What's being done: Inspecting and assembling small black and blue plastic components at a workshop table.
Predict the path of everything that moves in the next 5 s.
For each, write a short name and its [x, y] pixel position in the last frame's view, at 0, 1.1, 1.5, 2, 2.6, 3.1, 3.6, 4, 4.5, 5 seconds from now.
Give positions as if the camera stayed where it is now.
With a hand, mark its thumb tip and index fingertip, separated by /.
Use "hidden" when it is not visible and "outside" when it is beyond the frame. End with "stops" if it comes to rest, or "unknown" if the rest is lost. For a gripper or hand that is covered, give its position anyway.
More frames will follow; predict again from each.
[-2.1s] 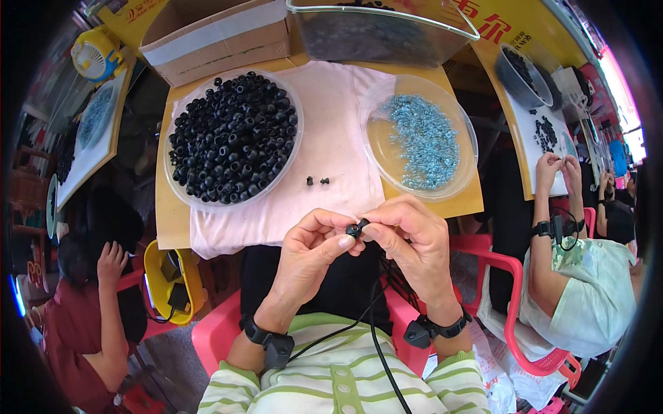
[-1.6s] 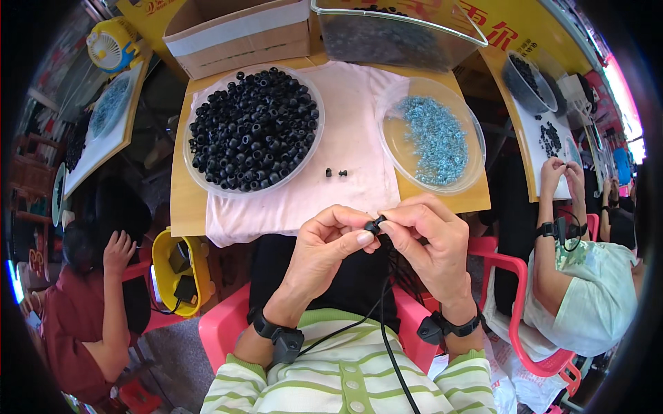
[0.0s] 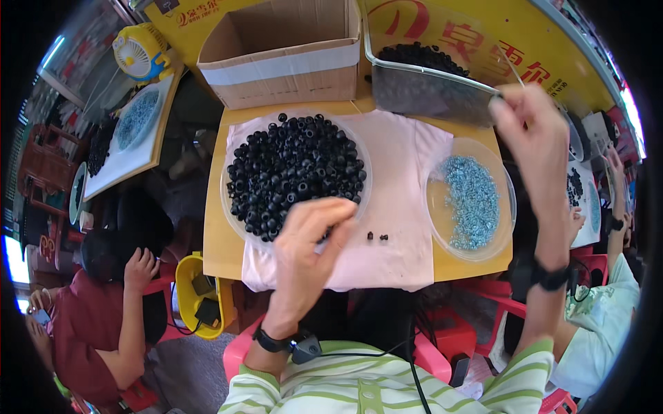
round black plastic shell: hidden [372, 254] hidden hidden hidden hidden [385, 253] [388, 236] [389, 227] [390, 226]
left hand: [347, 225]/[347, 207] [368, 259]/[372, 246] [373, 260]/[383, 250] [370, 260]/[378, 250] [374, 257]/[382, 245] [376, 259]/[387, 247] [382, 260]/[390, 246] [383, 248]/[390, 236] [388, 235]/[392, 224] [390, 234]/[395, 219]

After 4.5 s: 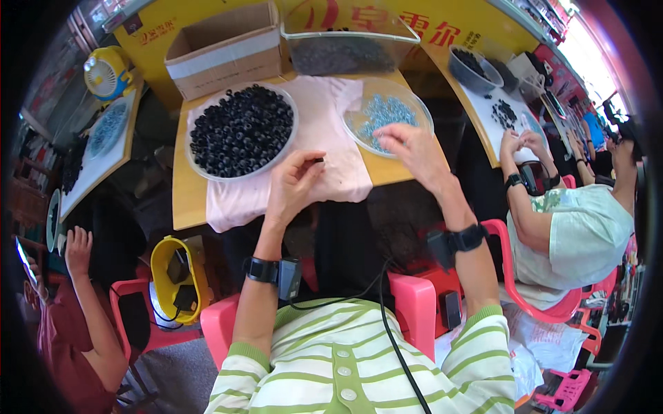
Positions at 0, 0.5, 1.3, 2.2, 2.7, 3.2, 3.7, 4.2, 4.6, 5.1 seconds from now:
round black plastic shell: [319, 159] [320, 159] [321, 163] [324, 174] [322, 177] [332, 190] [322, 187] [313, 184] [318, 176] [329, 182]
small black plastic plunger: [315, 156] [315, 156] [315, 156] [315, 156] [315, 156] [315, 156] [315, 156] [316, 159] [327, 164] [340, 170]
small metal spring: hidden hidden hidden [341, 169] [336, 171] [333, 180] hidden hidden hidden hidden
left hand: [320, 166]/[321, 156] [321, 165]/[323, 153] [323, 171]/[320, 159] [322, 182]/[320, 166] [319, 181]/[322, 165] [327, 196]/[333, 180] [314, 189]/[322, 177] [312, 190]/[314, 178] [317, 184]/[318, 168] [326, 190]/[327, 174]
right hand: [384, 143]/[381, 136] [349, 170]/[344, 154] [358, 170]/[358, 162] [348, 172]/[343, 160] [340, 177]/[340, 165] [339, 188]/[338, 172] [333, 196]/[319, 173] [326, 164]/[322, 155] [335, 170]/[331, 158] [345, 174]/[346, 167]

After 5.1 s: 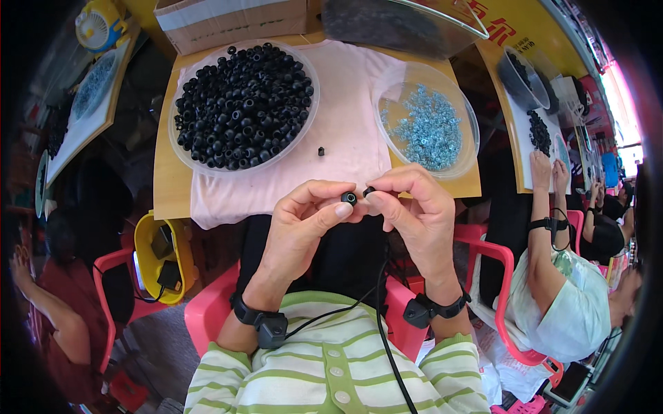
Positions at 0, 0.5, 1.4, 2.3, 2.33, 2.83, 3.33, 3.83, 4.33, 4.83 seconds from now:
round black plastic shell: [349, 198] [353, 209] [357, 176] hidden hidden hidden hidden hidden hidden hidden
small black plastic plunger: [369, 191] [362, 205] hidden hidden hidden hidden hidden hidden hidden hidden
left hand: [344, 209]/[349, 185] [349, 221]/[348, 203] [350, 186]/[352, 179] [247, 120]/[238, 108] [249, 124]/[239, 112] [345, 216]/[349, 199] [335, 211]/[345, 195] [330, 205]/[338, 186] [343, 210]/[346, 193] [341, 208]/[346, 191]
right hand: [374, 197]/[376, 186] [366, 211]/[368, 202] [365, 187]/[368, 173] [496, 64]/[502, 53] [493, 72]/[498, 62] [391, 120]/[394, 115] [388, 108]/[390, 105] [404, 116]/[404, 108] [374, 200]/[373, 186] [357, 209]/[355, 190]

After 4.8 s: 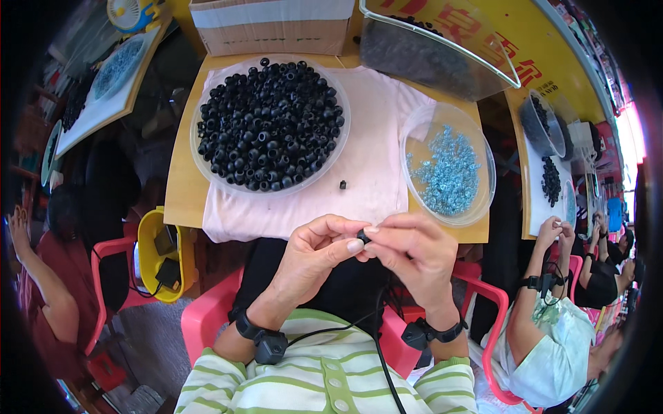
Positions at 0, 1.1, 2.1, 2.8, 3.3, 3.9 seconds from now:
small black plastic plunger: [343, 185] [347, 184] [383, 244] hidden hidden hidden
round black plastic shell: [364, 236] [338, 220] [371, 246] [371, 247] [366, 246] [351, 242]
left hand: [355, 246]/[362, 230] [331, 227]/[335, 214] [360, 257]/[365, 242] [361, 252]/[360, 245] [355, 249]/[355, 245] [339, 245]/[340, 238]
right hand: [371, 249]/[373, 232] [357, 195]/[355, 185] [384, 253]/[390, 242] [380, 253]/[385, 238] [373, 253]/[377, 240] [360, 252]/[364, 239]

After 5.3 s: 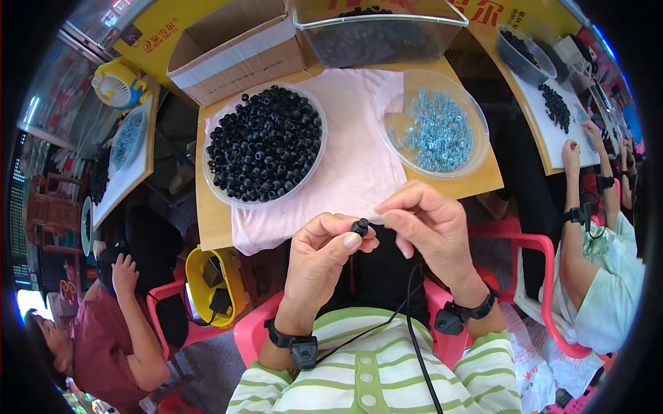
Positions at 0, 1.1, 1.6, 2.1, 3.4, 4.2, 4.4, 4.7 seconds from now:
small black plastic plunger: [364, 223] [342, 154] hidden hidden hidden hidden hidden hidden
round black plastic shell: [358, 229] [338, 159] hidden hidden hidden hidden hidden hidden
round black plastic shell: hidden hidden hidden hidden hidden [340, 199] [330, 209] [334, 220]
left hand: [350, 236]/[350, 232] [312, 203]/[304, 180] [255, 172]/[251, 149] [265, 168]/[261, 154] [353, 203]/[351, 193] [346, 204]/[340, 189] [325, 215]/[326, 199] [323, 225]/[330, 203]
right hand: [389, 218]/[384, 212] [352, 155]/[362, 153] [390, 48]/[395, 44] [396, 132]/[396, 129] [365, 196]/[363, 198] [370, 192]/[370, 188] [366, 193]/[366, 187] [369, 212]/[371, 204]

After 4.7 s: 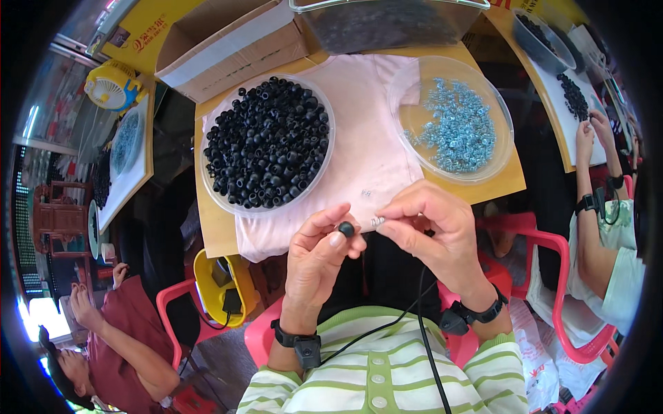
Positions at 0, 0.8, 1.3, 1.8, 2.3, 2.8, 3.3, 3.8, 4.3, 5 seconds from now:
round black plastic shell: [346, 230] [368, 232] [341, 215] [354, 214] [351, 210] [376, 219] stops
small black plastic plunger: hidden hidden hidden hidden [369, 186] [381, 213] [380, 218] [380, 222] [385, 221] [383, 217]
left hand: [334, 236]/[342, 211] [359, 238]/[361, 223] [331, 219]/[333, 207] [347, 221]/[348, 209] [341, 216]/[344, 205] [367, 228]/[371, 212] [366, 230]/[367, 219] [364, 227]/[363, 225] [372, 236]/[371, 222] [371, 230]/[373, 220]
right hand: [386, 225]/[388, 216] [382, 241]/[380, 226] [346, 194]/[331, 179] [309, 137]/[308, 132] [374, 186]/[367, 184] [390, 214]/[378, 203] [386, 221]/[375, 210] [390, 231]/[379, 205] [391, 228]/[382, 210] [395, 233]/[389, 210]

